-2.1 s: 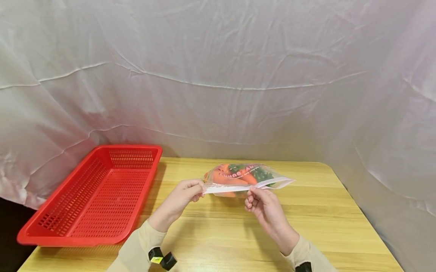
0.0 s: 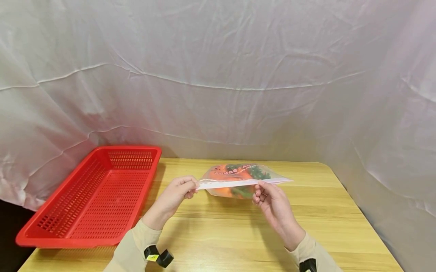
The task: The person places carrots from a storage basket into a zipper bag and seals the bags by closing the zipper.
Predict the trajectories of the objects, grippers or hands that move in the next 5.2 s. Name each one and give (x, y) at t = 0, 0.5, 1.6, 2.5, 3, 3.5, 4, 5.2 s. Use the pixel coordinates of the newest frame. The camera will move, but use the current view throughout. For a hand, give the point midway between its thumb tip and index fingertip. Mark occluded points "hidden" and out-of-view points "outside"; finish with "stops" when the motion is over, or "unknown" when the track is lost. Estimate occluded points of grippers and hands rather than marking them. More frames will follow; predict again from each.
clear zipper bag of carrots: (238, 181) (237, 180) (235, 179) (234, 179) (235, 180) (234, 182) (230, 178) (231, 187)
left hand: (199, 188) (197, 187) (193, 183) (189, 180) (191, 185) (192, 191) (192, 193) (188, 213)
right hand: (260, 184) (264, 182) (271, 177) (282, 173) (284, 179) (282, 189) (273, 196) (271, 222)

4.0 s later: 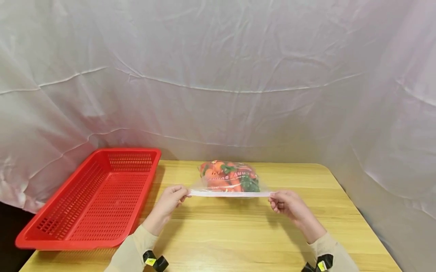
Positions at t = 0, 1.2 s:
left hand: (191, 195) (188, 215)
right hand: (271, 197) (270, 223)

